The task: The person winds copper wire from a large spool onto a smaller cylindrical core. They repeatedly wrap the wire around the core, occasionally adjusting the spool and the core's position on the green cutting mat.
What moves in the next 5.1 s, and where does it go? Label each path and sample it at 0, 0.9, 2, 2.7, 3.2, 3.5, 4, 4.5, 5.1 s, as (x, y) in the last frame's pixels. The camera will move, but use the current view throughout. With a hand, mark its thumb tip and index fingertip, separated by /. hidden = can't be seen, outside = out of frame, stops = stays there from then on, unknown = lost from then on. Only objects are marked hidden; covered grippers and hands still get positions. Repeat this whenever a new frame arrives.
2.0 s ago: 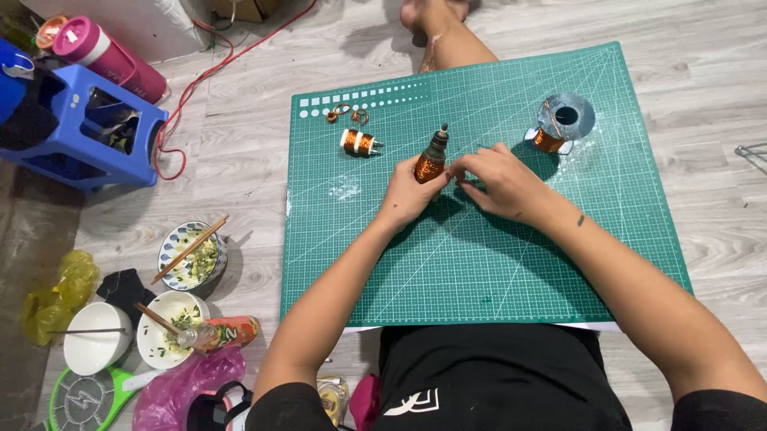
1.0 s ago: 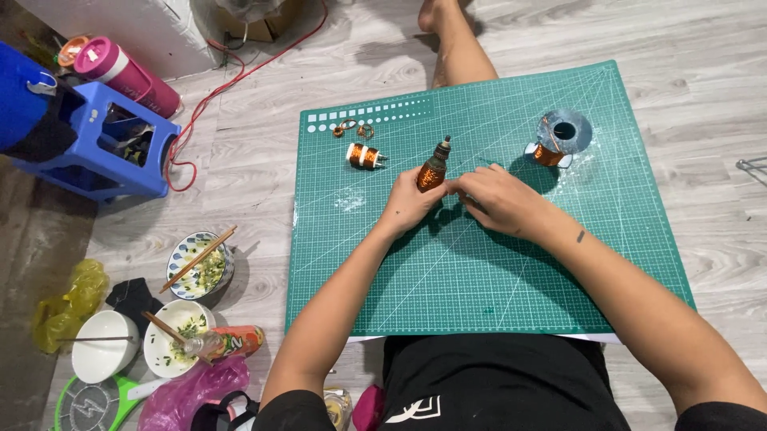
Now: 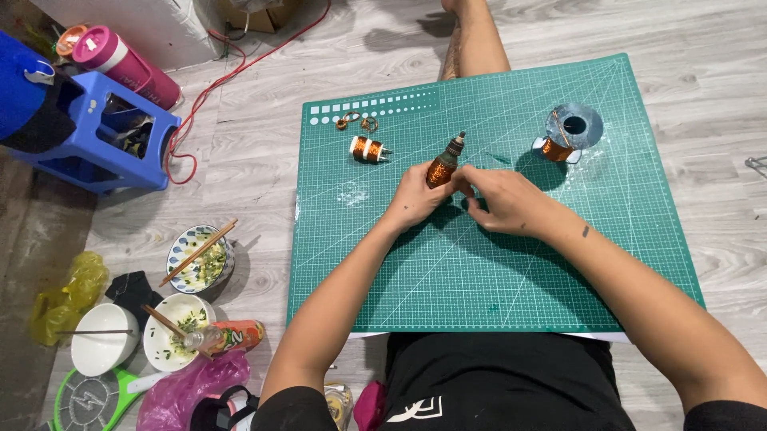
left hand: (467, 176)/(447, 186) (458, 178)/(446, 184) (453, 179)/(448, 181) (455, 176)/(447, 179) (454, 177)/(446, 180) (455, 179)/(446, 181) (456, 174)/(445, 180) (440, 162)/(445, 173) (458, 171)/(453, 148)
right hand: (473, 199)/(462, 190) (473, 192)/(476, 188) (467, 194)/(469, 188) (465, 198)/(465, 191) (461, 197)/(462, 194) (461, 189)/(464, 180) (471, 180)/(471, 178) (473, 175)/(470, 172) (479, 171)/(471, 167)

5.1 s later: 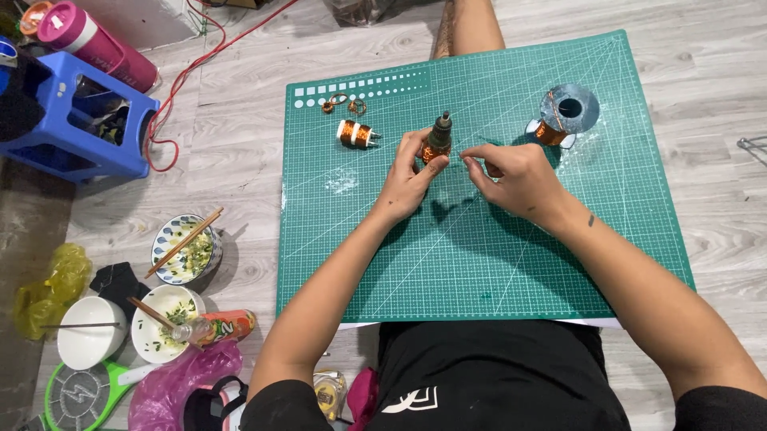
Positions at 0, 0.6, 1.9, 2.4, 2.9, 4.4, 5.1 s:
copper-wound armature core with metal shaft: (435, 147) (436, 146) (445, 162) (450, 166) (436, 153) (458, 169) (454, 154)
left hand: (450, 155)/(445, 131) (454, 157)/(439, 124) (460, 179)/(456, 144) (456, 181)/(459, 146) (451, 163)/(449, 136) (451, 172)/(462, 153) (470, 168)/(460, 140)
right hand: (472, 156)/(464, 151) (464, 165)/(458, 155) (467, 164)/(463, 155) (475, 163)/(459, 133) (470, 162)/(463, 159) (481, 143)/(481, 138) (469, 158)/(472, 155)

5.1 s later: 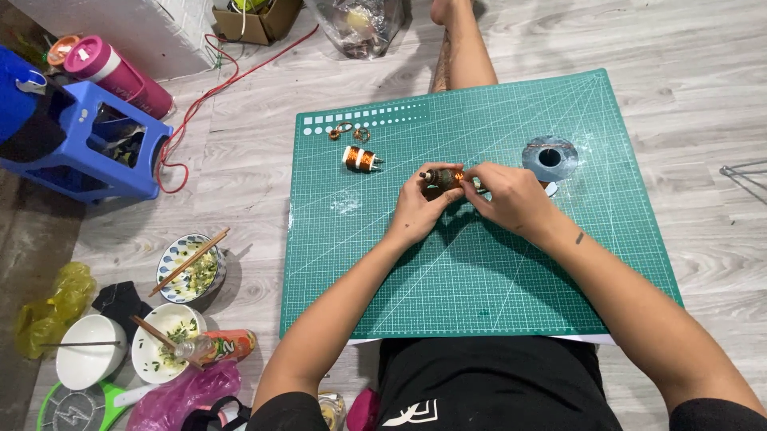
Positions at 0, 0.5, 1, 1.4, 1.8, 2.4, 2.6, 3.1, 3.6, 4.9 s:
copper-wound armature core with metal shaft: (453, 178) (451, 183) (447, 189) (447, 185) (442, 181) (441, 175) (440, 174) (441, 198) (450, 219) (437, 181)
left hand: (468, 191)/(459, 166) (471, 197)/(450, 176) (458, 203)/(446, 181) (451, 198)/(444, 181) (449, 194)/(444, 171) (444, 176)/(449, 163) (444, 175)/(446, 154) (437, 193)/(439, 173) (458, 230)/(455, 194) (452, 178)/(453, 173)
right hand: (467, 182)/(469, 179) (460, 194)/(470, 182) (459, 200)/(466, 191) (455, 192)/(454, 185) (456, 184)/(462, 186) (461, 184)/(466, 184) (469, 176)/(473, 176) (480, 184)/(485, 183) (474, 190)/(482, 188) (468, 192)/(485, 189)

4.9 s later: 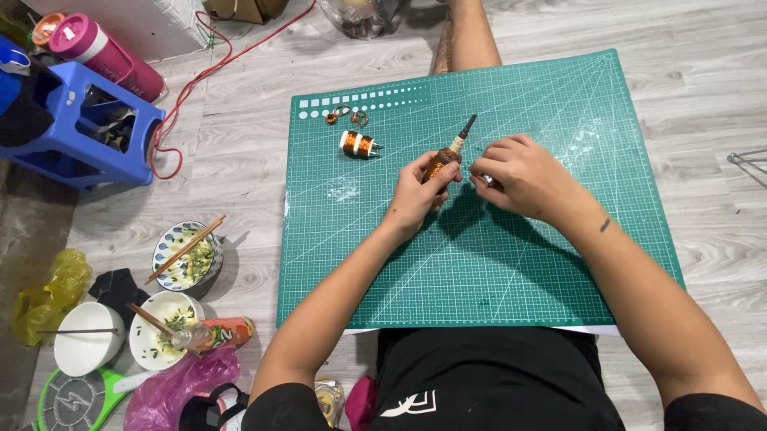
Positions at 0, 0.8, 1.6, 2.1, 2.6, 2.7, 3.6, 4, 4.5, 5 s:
copper-wound armature core with metal shaft: (440, 168) (404, 152) (399, 148) (354, 133) (341, 131) (342, 131) (348, 133) (378, 144) (427, 176) (448, 207)
large blue-grey spool of copper wire: (493, 182) (500, 173) (492, 162) (505, 166) (513, 135) (512, 134) (506, 141) (548, 115) (551, 128) (551, 128)
left hand: (456, 165)/(456, 160) (420, 147)/(423, 159) (412, 144)/(415, 149) (367, 125)/(372, 140) (352, 120)/(358, 131) (353, 119)/(359, 131) (361, 120)/(365, 133) (405, 141)/(393, 140) (448, 187)/(435, 163) (462, 226)/(450, 186)
right hand: (472, 179)/(489, 177) (512, 168)/(520, 165) (500, 158)/(508, 162) (508, 137)/(521, 157) (525, 129)/(540, 110) (525, 127)/(545, 101) (496, 142)/(489, 110) (524, 116)/(540, 78) (456, 187)/(448, 177) (471, 174)/(463, 169)

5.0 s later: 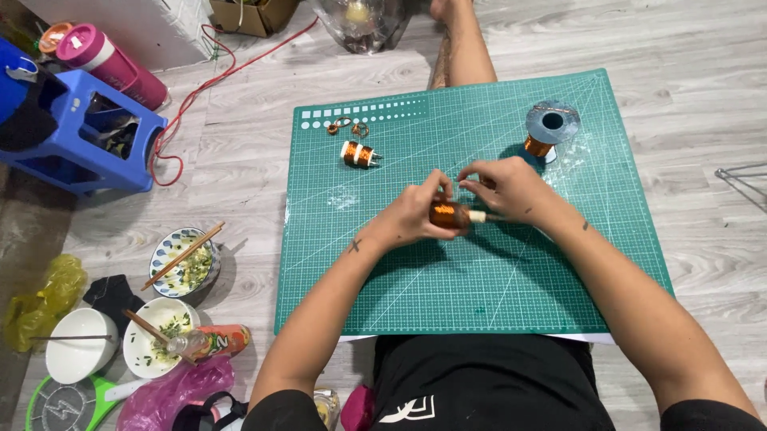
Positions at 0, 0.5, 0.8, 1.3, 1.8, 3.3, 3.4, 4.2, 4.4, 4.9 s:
copper-wound armature core with metal shaft: (446, 214) (441, 187) (425, 173) (456, 231) (441, 181) (329, 138) (320, 137) (322, 132) (346, 140) (374, 163)
large blue-grey spool of copper wire: (548, 131) (548, 131) (548, 131) (548, 131) (548, 131) (530, 144) (536, 131) (540, 117) (537, 115) (543, 120)
left hand: (459, 233)/(448, 195) (452, 197)/(433, 172) (429, 187)/(415, 161) (454, 230)/(452, 203) (447, 185)/(434, 169) (345, 134)/(343, 137) (337, 130)/(335, 134) (340, 123)/(340, 130) (359, 143)/(364, 131) (385, 165)/(396, 162)
right hand: (468, 183)/(461, 178) (456, 203)/(457, 203) (457, 199)/(466, 197) (473, 184)/(480, 182) (462, 202)/(475, 203) (536, 123)/(540, 142) (542, 118)/(551, 139) (544, 111)/(553, 111) (525, 124)/(529, 97) (438, 216)/(430, 170)

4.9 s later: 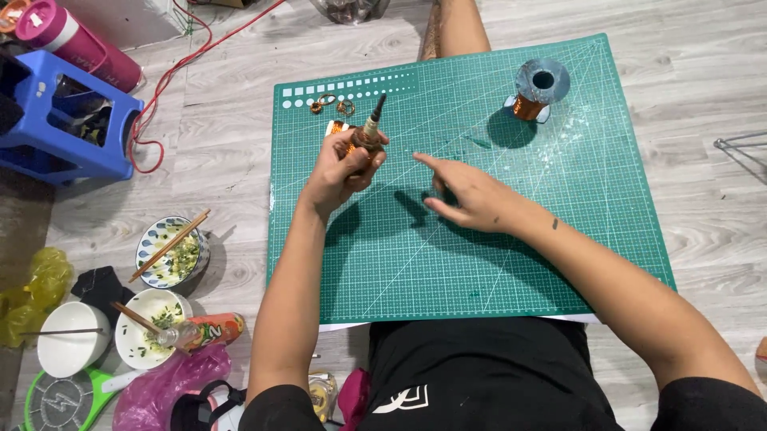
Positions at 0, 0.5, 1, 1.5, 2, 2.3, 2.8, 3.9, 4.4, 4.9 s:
copper-wound armature core with metal shaft: (360, 146) (384, 155) (422, 214) (415, 158) (431, 216) (424, 179) (411, 189) (433, 176) (446, 201) (452, 209)
left hand: (370, 148)/(383, 144) (397, 164)/(404, 161) (425, 211)/(426, 180) (417, 161)/(401, 146) (425, 212)/(430, 179) (423, 183)/(415, 164) (408, 182)/(417, 154) (445, 191)/(450, 163) (460, 220)/(456, 188) (471, 195)/(441, 151)
right hand: (429, 200)/(420, 151) (438, 188)/(421, 187) (444, 178)/(442, 175) (444, 194)/(445, 197) (454, 165)/(448, 166) (445, 183)/(440, 186) (451, 177)/(451, 171) (459, 168)/(458, 164) (468, 164)/(471, 158) (433, 140)/(434, 131)

